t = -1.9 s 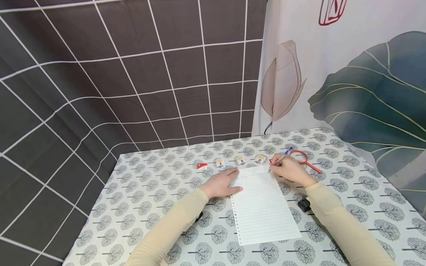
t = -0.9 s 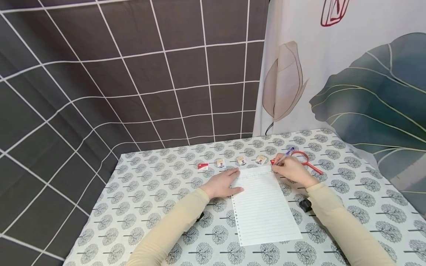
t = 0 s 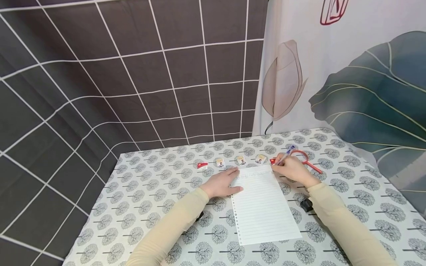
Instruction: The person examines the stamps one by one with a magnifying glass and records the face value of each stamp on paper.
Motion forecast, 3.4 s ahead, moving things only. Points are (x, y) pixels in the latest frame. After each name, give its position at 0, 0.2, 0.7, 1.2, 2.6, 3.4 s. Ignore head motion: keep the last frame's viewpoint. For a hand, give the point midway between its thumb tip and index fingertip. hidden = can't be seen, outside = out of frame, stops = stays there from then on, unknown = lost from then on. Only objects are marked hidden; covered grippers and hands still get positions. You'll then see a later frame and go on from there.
blue ballpoint pen: (283, 158) (282, 158) (282, 159) (282, 159) (303, 161) (298, 183)
right hand: (278, 168) (277, 168) (277, 168) (277, 168) (291, 156) (296, 169)

